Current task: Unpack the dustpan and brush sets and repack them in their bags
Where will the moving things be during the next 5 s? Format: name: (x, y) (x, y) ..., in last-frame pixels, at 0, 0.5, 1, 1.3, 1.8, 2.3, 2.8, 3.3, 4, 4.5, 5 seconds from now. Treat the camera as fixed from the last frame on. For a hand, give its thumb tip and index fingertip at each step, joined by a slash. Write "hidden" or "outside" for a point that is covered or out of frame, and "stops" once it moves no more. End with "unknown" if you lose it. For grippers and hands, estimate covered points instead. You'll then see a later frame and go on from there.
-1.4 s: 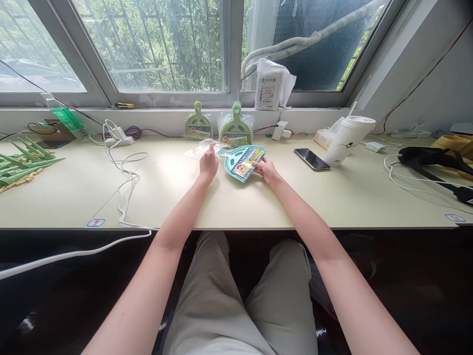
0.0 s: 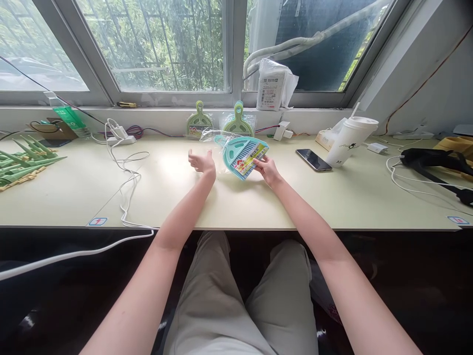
teal dustpan and brush set with label card: (244, 156) (244, 157) (242, 159) (242, 160) (243, 161) (245, 160) (245, 160) (248, 155) (249, 148) (248, 148) (250, 144)
clear plastic bag: (222, 145) (226, 147) (230, 149) (232, 151) (234, 152) (237, 153) (238, 153) (241, 148) (240, 142) (242, 142) (245, 139)
left hand: (208, 151)/(194, 148) (218, 151)/(213, 147) (220, 152)/(214, 146) (222, 153)/(217, 147) (225, 154)/(221, 146) (229, 157)/(227, 148) (230, 158)/(228, 149) (232, 155)/(228, 143) (231, 149)/(233, 143) (242, 155)/(249, 155) (253, 160)/(261, 160)
right hand: (252, 159)/(254, 155) (252, 161)/(255, 156) (250, 162)/(253, 157) (250, 163)/(252, 158) (249, 163)/(251, 158) (253, 162)/(254, 158) (252, 161)/(255, 157) (254, 158)/(259, 154) (256, 153)/(260, 151) stops

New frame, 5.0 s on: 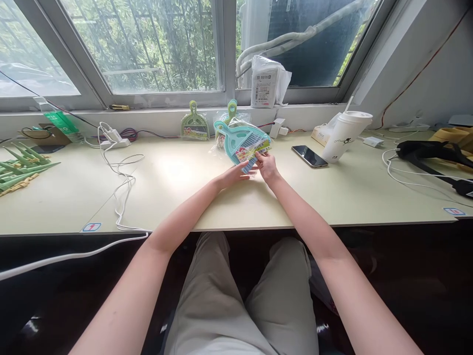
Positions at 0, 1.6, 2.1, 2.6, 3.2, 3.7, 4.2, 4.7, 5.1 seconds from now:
teal dustpan and brush set with label card: (245, 143) (232, 152) (237, 150) (247, 143) (250, 141) (249, 143) (246, 148) stops
clear plastic bag: (239, 138) (235, 150) (239, 149) (248, 144) (250, 142) (249, 144) (246, 149) stops
right hand: (253, 150)/(256, 149) (244, 158)/(244, 154) (247, 154)/(249, 150) (255, 150)/(257, 146) (258, 149)/(260, 145) (257, 150)/(260, 147) (261, 149)/(259, 151) stops

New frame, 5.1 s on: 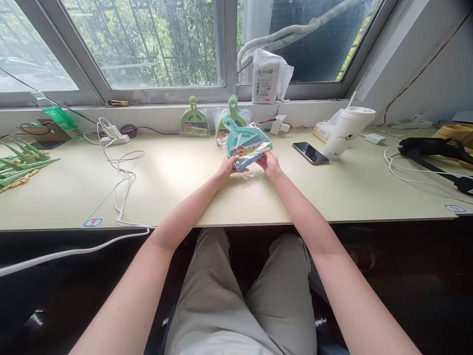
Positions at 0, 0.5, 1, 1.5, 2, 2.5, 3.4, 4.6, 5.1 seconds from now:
teal dustpan and brush set with label card: (248, 146) (247, 146) (247, 146) (245, 147) (231, 148) (238, 150) (240, 153) stops
clear plastic bag: (248, 146) (247, 146) (247, 146) (245, 147) (234, 149) (238, 150) (239, 153) stops
left hand: (242, 156)/(243, 153) (240, 156)/(243, 152) (241, 156)/(242, 153) (238, 155)/(239, 151) (223, 154)/(224, 150) (227, 156)/(229, 152) (230, 160)/(236, 158) (237, 165)/(239, 160) (236, 166)/(237, 158)
right hand: (264, 149)/(260, 149) (260, 150)/(259, 149) (263, 150)/(260, 150) (262, 149)/(257, 150) (265, 155)/(261, 146) (254, 158)/(254, 149) (255, 153)/(256, 154) (262, 154)/(264, 146) (260, 155)/(259, 155)

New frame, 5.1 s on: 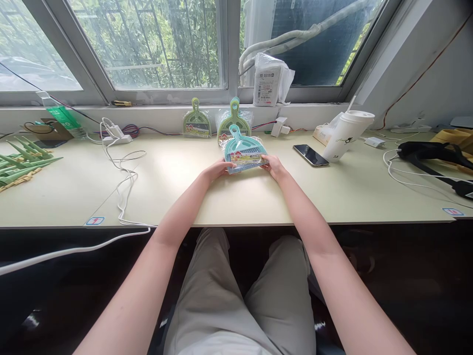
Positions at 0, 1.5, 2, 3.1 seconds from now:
left hand: (237, 167)/(239, 159) (245, 163)/(247, 160) (238, 153)/(239, 162) (234, 157)/(231, 152)

